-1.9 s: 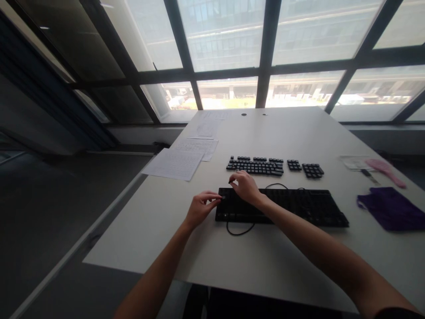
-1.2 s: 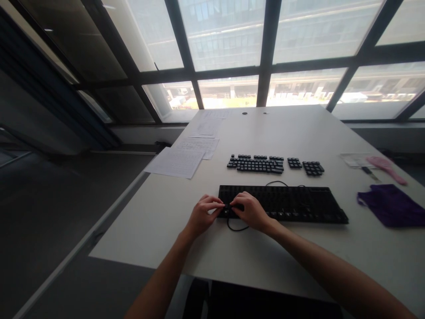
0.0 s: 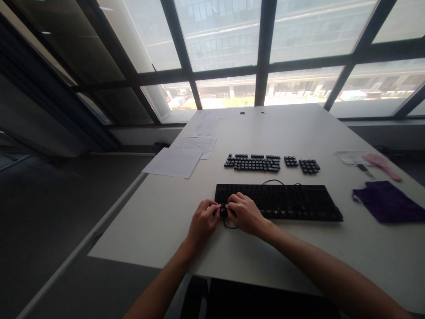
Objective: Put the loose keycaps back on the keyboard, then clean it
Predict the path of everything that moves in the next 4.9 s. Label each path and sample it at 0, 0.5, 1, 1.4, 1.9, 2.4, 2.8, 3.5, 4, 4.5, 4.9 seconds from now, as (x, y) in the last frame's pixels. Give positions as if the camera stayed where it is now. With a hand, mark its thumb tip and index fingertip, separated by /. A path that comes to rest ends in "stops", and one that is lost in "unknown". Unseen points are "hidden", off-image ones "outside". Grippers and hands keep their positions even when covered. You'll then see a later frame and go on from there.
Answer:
black keycap: hidden hidden hidden (235, 168) (235, 171) (229, 185) (231, 205) (233, 207) hidden hidden hidden
black keycap: hidden hidden hidden (239, 168) (239, 169) (235, 171) (238, 199) (237, 207) hidden hidden hidden
left hand: (218, 209)/(222, 208) (215, 204)/(219, 202) (234, 170)/(236, 168) (234, 169)/(237, 167) (235, 172)/(237, 171) (229, 185)/(231, 184) (231, 206)/(234, 206) (233, 207)/(236, 209) (222, 197)/(227, 195) (229, 171)/(231, 168) (241, 169)/(243, 165)
right hand: (228, 210)/(229, 214) (233, 206)/(228, 206) (246, 185)/(242, 183) (241, 169)/(239, 169) (240, 169)/(239, 172) (236, 171)/(236, 173) (239, 200)/(238, 199) (238, 207)/(238, 213) (247, 200)/(244, 204) (256, 184)/(252, 184) (254, 171)/(251, 170)

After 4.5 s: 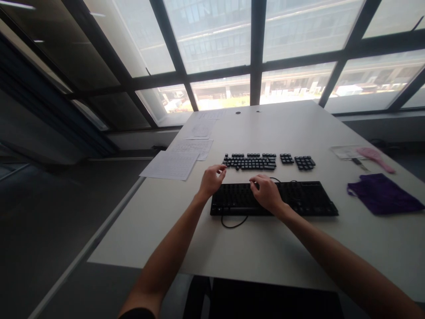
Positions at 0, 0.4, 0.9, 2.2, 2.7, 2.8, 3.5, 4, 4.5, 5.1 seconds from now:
black keycap: hidden (238, 168) (239, 170) (241, 203) (242, 202) (241, 203) (242, 204) (241, 204) hidden hidden
black keycap: hidden hidden (243, 169) (244, 203) (245, 202) (244, 203) (244, 204) (244, 204) hidden hidden
left hand: (225, 171)/(227, 168) (237, 169)/(239, 164) (238, 170)/(241, 169) (239, 205)/(243, 203) (239, 204)/(244, 201) (240, 205)/(243, 204) (241, 202)/(243, 197) (241, 202)/(242, 200) (241, 188)/(242, 188) (246, 170)/(248, 170)
right hand: (252, 182)/(248, 183) (250, 169)/(247, 169) (244, 167)/(243, 171) (246, 205)/(244, 206) (246, 205)/(244, 209) (246, 205)/(244, 208) (243, 204)/(246, 208) (245, 202)/(244, 201) (249, 186)/(246, 187) (251, 169)/(250, 172)

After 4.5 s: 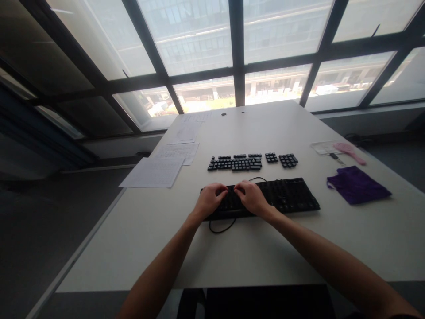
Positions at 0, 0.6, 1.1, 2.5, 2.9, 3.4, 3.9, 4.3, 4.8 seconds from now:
black keycap: hidden (234, 171) (235, 184) (238, 205) hidden hidden hidden hidden hidden
black keycap: hidden (237, 171) (239, 183) (242, 205) hidden hidden hidden hidden hidden
black keycap: hidden hidden hidden hidden hidden (240, 169) (242, 176) (248, 201) (248, 205)
black keycap: hidden hidden hidden hidden hidden (245, 169) (245, 175) (252, 199) (251, 203)
left hand: (227, 191)/(229, 191) (233, 172)/(235, 172) (234, 185)/(235, 184) (237, 204)/(238, 198) (237, 197)/(238, 191) (241, 172)/(242, 170) (241, 176)/(243, 176) (247, 203)/(249, 202) (246, 206)/(249, 206)
right hand: (236, 189)/(233, 190) (237, 171)/(237, 174) (239, 182)/(239, 183) (241, 204)/(241, 200) (243, 192)/(242, 193) (245, 170)/(244, 170) (245, 173)/(244, 177) (253, 200)/(252, 201) (253, 204)/(252, 207)

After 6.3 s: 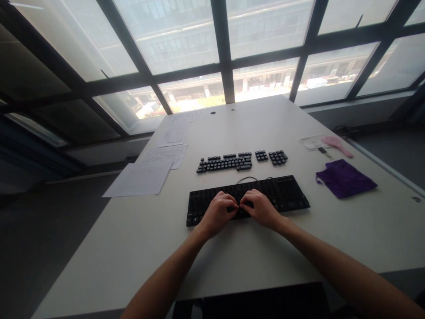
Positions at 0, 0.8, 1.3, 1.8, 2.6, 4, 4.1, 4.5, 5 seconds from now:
long black keycap: (244, 167) (244, 167) (243, 168) (243, 170) (254, 202) (255, 205) (255, 205) (258, 204) (260, 203)
left hand: (237, 210)/(240, 212) (235, 205)/(237, 200) (238, 171)/(240, 168) (239, 172)/(240, 173) (249, 207)/(250, 206) (252, 211)/(254, 206) stops
right hand: (241, 205)/(241, 207) (242, 204)/(243, 201) (246, 169)/(244, 170) (248, 169)/(246, 173) (259, 203)/(256, 204) (266, 202)/(257, 209) (268, 202)/(257, 206) (270, 204)/(263, 208) (270, 201)/(262, 204)

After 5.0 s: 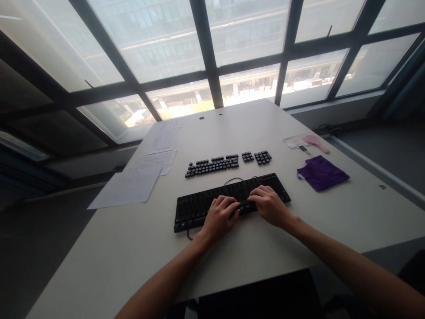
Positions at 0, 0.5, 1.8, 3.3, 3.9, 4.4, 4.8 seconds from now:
left hand: (238, 211)/(241, 205) (254, 169)/(255, 165) (271, 198)/(272, 197) (272, 198)/(273, 199) (271, 197)/(270, 190) (268, 194)/(269, 188) (238, 190)/(240, 189)
right hand: (255, 200)/(248, 203) (270, 162)/(265, 161) (275, 194)/(274, 196) (273, 195)/(273, 197) (273, 195)/(274, 196) (273, 180)/(273, 181) (268, 159)/(268, 161)

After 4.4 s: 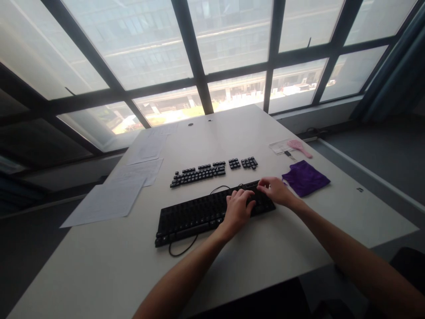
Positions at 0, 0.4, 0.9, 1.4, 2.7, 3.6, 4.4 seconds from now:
black keycap: hidden (253, 167) (265, 199) (265, 202) hidden hidden hidden
black keycap: hidden hidden hidden hidden hidden (173, 190) (154, 235)
black keycap: hidden hidden hidden hidden hidden (178, 189) (179, 200)
left hand: (253, 202)/(254, 196) (221, 200)/(224, 198) (171, 210)/(174, 208) (172, 213)/(176, 210) (166, 196)/(168, 193) (174, 189)/(176, 188) (152, 237)/(155, 234)
right hand: (258, 187)/(258, 188) (254, 166)/(254, 167) (265, 198)/(265, 200) (264, 200)/(266, 203) (236, 194)/(233, 193) (177, 189)/(180, 190) (182, 199)/(180, 197)

